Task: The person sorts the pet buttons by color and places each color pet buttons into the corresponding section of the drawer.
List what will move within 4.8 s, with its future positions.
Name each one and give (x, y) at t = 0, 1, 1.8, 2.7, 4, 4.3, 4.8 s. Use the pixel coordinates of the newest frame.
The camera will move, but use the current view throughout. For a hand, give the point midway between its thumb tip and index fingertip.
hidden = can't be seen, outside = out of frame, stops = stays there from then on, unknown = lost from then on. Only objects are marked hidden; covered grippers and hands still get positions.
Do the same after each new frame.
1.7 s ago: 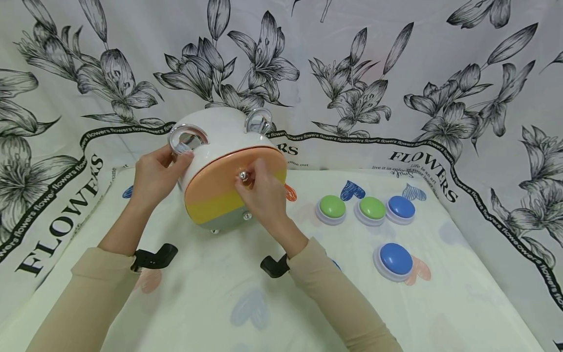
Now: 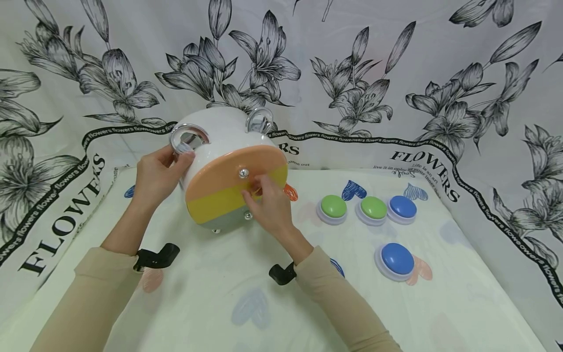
yellow drawer with silver knob: (234, 198) (234, 198) (237, 200) (244, 204) (249, 213) (251, 215) (252, 217)
right hand: (241, 189) (239, 198) (243, 201) (250, 214) (259, 231) (260, 235) (263, 240)

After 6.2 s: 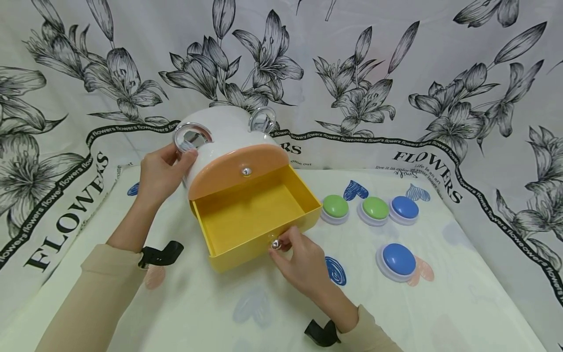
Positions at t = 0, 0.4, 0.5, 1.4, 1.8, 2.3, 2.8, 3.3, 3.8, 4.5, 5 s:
blue pet button: (398, 261) (398, 261) (398, 261) (398, 261) (397, 260) (396, 259) (397, 255) (389, 234) (374, 207) (334, 181) (294, 186)
right hand: (269, 248) (293, 250) (300, 249) (383, 244) (393, 256) (394, 258) (394, 254) (388, 232) (369, 206) (328, 181) (286, 184)

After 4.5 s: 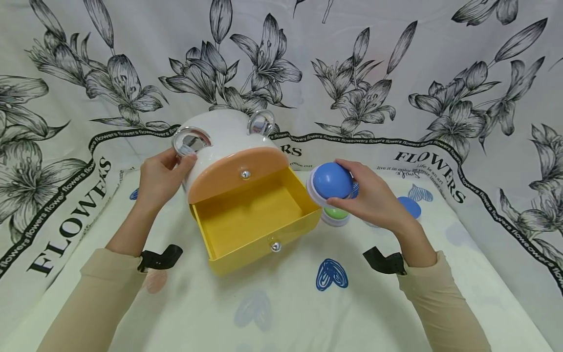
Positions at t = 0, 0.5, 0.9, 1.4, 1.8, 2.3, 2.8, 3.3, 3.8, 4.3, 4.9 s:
blue pet button: (332, 183) (291, 188) (263, 196) (244, 212) (233, 219) (222, 225) (224, 225) (229, 226) stops
right hand: (327, 183) (285, 186) (254, 195) (235, 211) (225, 219) (215, 224) (217, 225) (219, 219) (246, 198) (300, 168) (356, 163)

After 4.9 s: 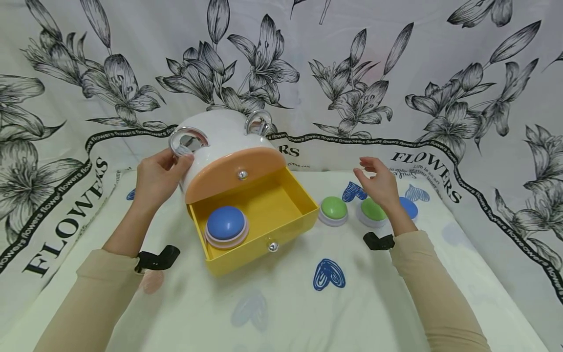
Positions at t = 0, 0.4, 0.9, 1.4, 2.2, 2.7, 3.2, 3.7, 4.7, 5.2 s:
blue pet button: (408, 208) (408, 208) (408, 208) (400, 208) (402, 200) (403, 196) (387, 179) (364, 169) (302, 175) (279, 187)
right hand: (353, 163) (383, 171) (397, 192) (404, 204) unknown

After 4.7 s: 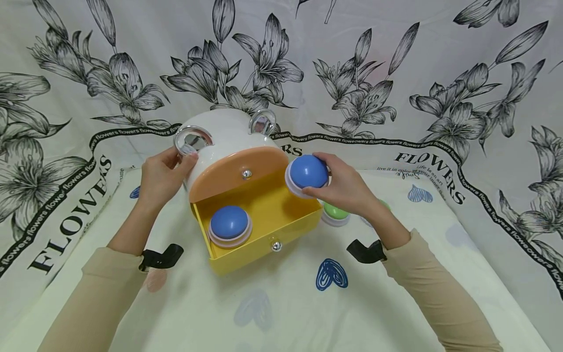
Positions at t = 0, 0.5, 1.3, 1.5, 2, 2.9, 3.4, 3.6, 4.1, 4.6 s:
blue pet button: (308, 175) (284, 187) (270, 203) stops
right hand: (302, 173) (278, 185) (263, 201) (262, 201) (266, 204) (261, 195) (265, 190) (268, 193) (280, 217) (278, 242)

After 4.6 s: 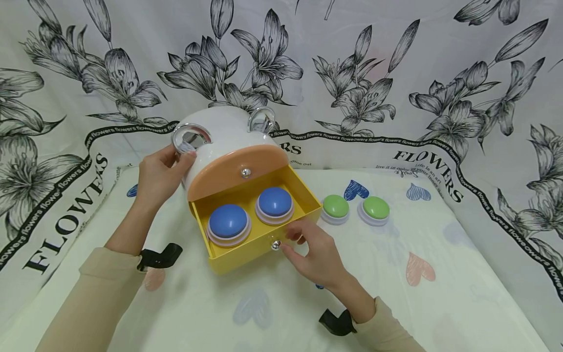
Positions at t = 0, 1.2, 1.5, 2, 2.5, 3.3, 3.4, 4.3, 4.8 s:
yellow drawer with silver knob: (257, 221) (256, 221) (256, 221) (256, 219) (252, 214) (246, 206) (245, 205) (238, 199) (236, 198)
right hand: (277, 241) (268, 248) (268, 247) (268, 241) (261, 228) (251, 211) (249, 208) (243, 198) (241, 197)

